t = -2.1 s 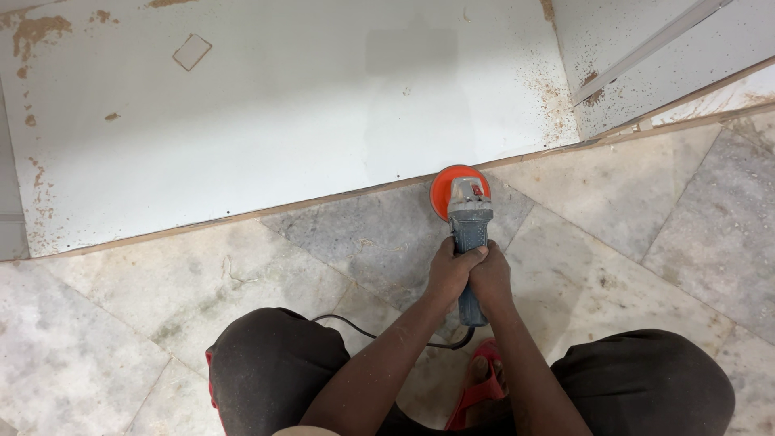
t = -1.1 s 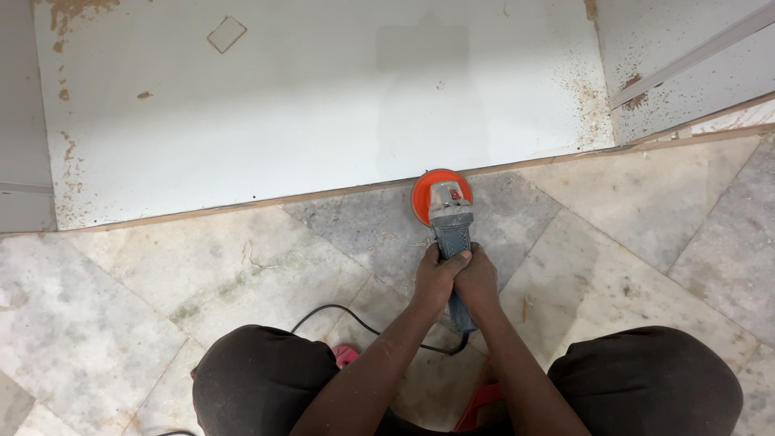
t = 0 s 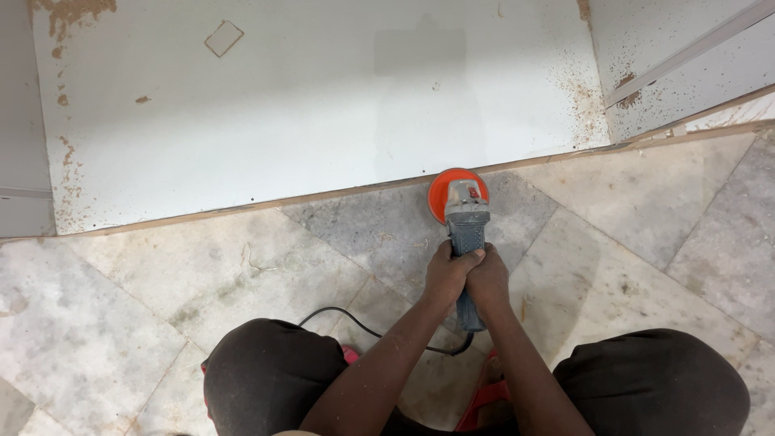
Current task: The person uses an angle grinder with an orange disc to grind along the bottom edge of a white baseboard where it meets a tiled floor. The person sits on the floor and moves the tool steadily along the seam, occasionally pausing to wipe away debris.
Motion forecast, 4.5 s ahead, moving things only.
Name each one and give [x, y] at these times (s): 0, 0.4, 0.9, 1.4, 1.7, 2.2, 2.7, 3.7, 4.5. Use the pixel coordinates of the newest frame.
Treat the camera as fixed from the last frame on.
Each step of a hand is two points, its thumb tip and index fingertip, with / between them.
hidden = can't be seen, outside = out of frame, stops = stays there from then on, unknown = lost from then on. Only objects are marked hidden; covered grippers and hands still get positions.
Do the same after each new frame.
angle grinder with orange disc: [467, 237] [451, 243] [481, 233] [450, 239] [432, 243] [478, 234] [458, 240] [485, 245] [375, 253]
left hand: [479, 251]/[468, 244] [464, 257]/[456, 249] [493, 246]/[479, 240] [463, 252]/[453, 246] [445, 257]/[438, 251] [490, 248]/[476, 242] [471, 253]/[460, 247] [498, 262]/[483, 252] [384, 273]/[374, 260]
right hand: [462, 254]/[473, 252] [447, 261]/[458, 256] [475, 248]/[483, 250] [443, 258]/[458, 252] [431, 261]/[442, 255] [472, 250]/[478, 250] [454, 257]/[465, 253] [475, 261]/[484, 259] [367, 273]/[376, 262]

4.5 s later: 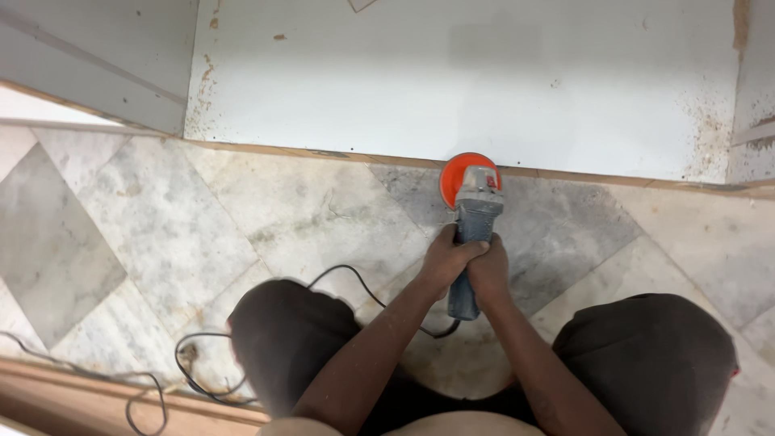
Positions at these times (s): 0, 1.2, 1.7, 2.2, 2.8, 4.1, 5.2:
angle grinder with orange disc: [476, 226] [570, 266] [561, 258] [529, 248] [515, 247] [498, 242] [474, 233]
left hand: [484, 246]/[471, 233] [593, 285]/[554, 270] [583, 275]/[551, 264] [552, 262]/[529, 254] [536, 257]/[512, 252] [519, 251]/[493, 247] [495, 240]/[473, 238]
right hand: [464, 243]/[472, 237] [555, 283]/[553, 285] [543, 274]/[547, 279] [514, 266]/[523, 263] [500, 263]/[510, 261] [485, 258]/[492, 258] [462, 246]/[473, 245]

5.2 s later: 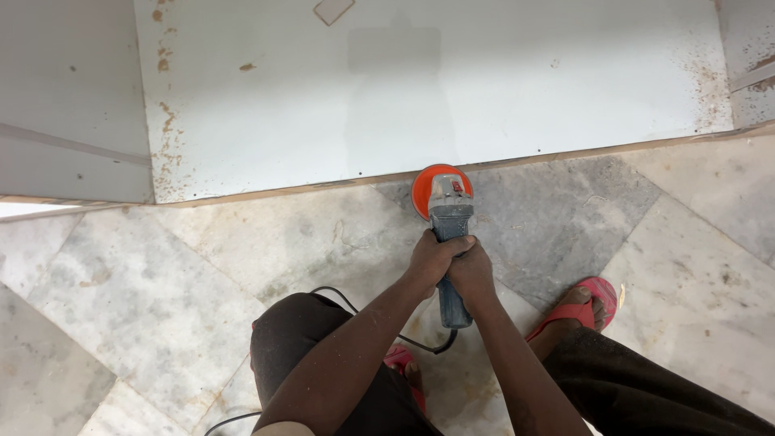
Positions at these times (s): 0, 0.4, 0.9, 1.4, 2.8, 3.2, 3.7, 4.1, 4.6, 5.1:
angle grinder with orange disc: [451, 234] [421, 235] [442, 233] [409, 232] [437, 231] [418, 233] [432, 230] [428, 229] [385, 232] [396, 229]
left hand: [470, 238]/[453, 239] [438, 238]/[424, 240] [460, 237]/[442, 237] [425, 233]/[413, 236] [455, 238]/[434, 236] [434, 237]/[419, 238] [448, 235]/[430, 234] [444, 236]/[426, 235] [401, 235]/[386, 237] [410, 235]/[395, 235]
right hand: [441, 251]/[453, 246] [411, 254]/[425, 247] [433, 250]/[443, 246] [399, 250]/[414, 244] [425, 249]/[436, 245] [405, 252]/[418, 245] [417, 249]/[430, 244] [413, 249]/[426, 244] [376, 251]/[391, 244] [384, 249]/[398, 245]

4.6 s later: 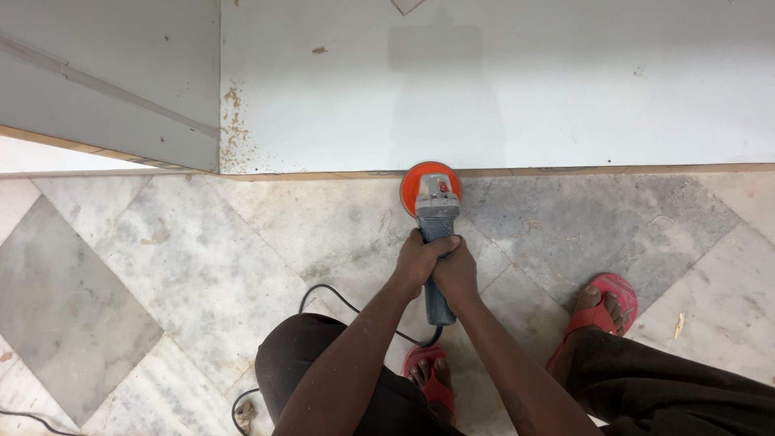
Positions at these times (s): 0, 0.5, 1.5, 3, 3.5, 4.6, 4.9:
angle grinder with orange disc: [437, 233] [449, 232] [416, 230] [391, 227] [466, 232] [520, 237] [502, 236]
left hand: [455, 238]/[437, 237] [464, 240]/[446, 236] [432, 235]/[419, 233] [405, 231]/[391, 230] [482, 243]/[462, 237] [542, 250]/[514, 242] [523, 246]/[498, 240]
right hand: [425, 251]/[441, 245] [434, 250]/[448, 247] [406, 248]/[421, 241] [380, 245]/[400, 237] [448, 249]/[462, 248] [502, 252]/[511, 252] [485, 251]/[496, 249]

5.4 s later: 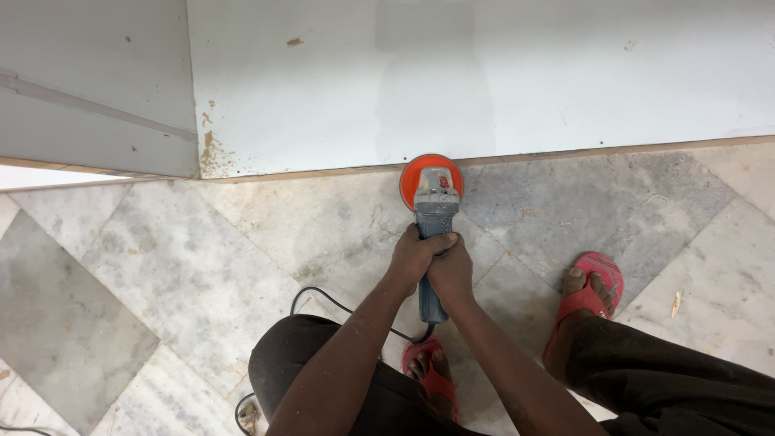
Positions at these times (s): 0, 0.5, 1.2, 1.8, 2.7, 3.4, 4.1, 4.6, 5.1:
angle grinder with orange disc: [435, 228] [417, 226] [421, 222] [421, 221] [418, 219] [425, 220] [440, 219] [416, 214] [483, 147]
left hand: [451, 236]/[436, 233] [434, 233]/[419, 230] [437, 229]/[423, 227] [436, 228]/[421, 226] [433, 226]/[418, 225] [439, 228]/[423, 225] [456, 227]/[439, 224] [431, 219]/[416, 219] [502, 150]/[489, 151]
right hand: [420, 246]/[439, 242] [406, 245]/[422, 240] [408, 242]/[424, 236] [407, 240]/[420, 237] [403, 237]/[419, 234] [410, 238]/[425, 235] [425, 238]/[438, 234] [406, 233]/[420, 227] [479, 174]/[492, 165]

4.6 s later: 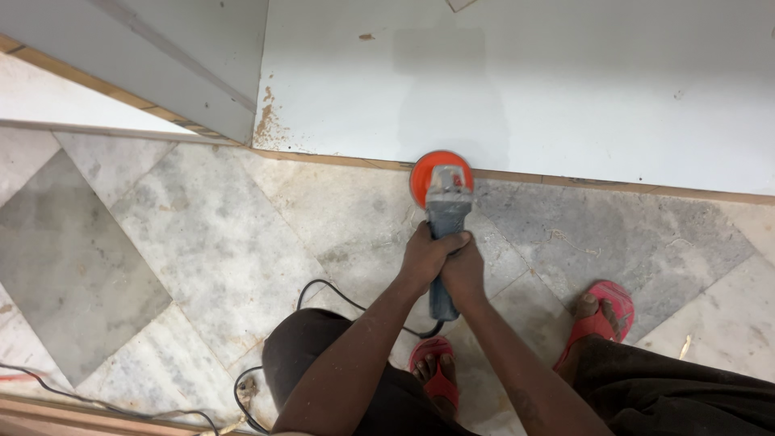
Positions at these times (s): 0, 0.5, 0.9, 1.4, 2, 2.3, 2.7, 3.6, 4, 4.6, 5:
angle grinder with orange disc: [448, 226] [531, 173] [447, 183] [367, 203] [519, 243] [493, 249] [438, 240] [491, 244] [473, 242] [428, 233] [409, 233]
left hand: [466, 235]/[447, 231] [552, 179]/[535, 177] [466, 191]/[450, 181] [385, 210]/[375, 205] [538, 255]/[525, 252] [512, 259]/[502, 256] [458, 249]/[449, 251] [514, 256]/[488, 248] [494, 254]/[471, 246] [446, 242]/[430, 238] [427, 238]/[414, 237]
right hand: [435, 244]/[449, 240] [521, 198]/[535, 191] [433, 199]/[440, 194] [355, 226]/[374, 216] [496, 261]/[500, 260] [473, 264]/[480, 260] [422, 257]/[441, 253] [471, 258]/[485, 256] [455, 257]/[468, 257] [409, 250]/[431, 247] [397, 252]/[416, 245]

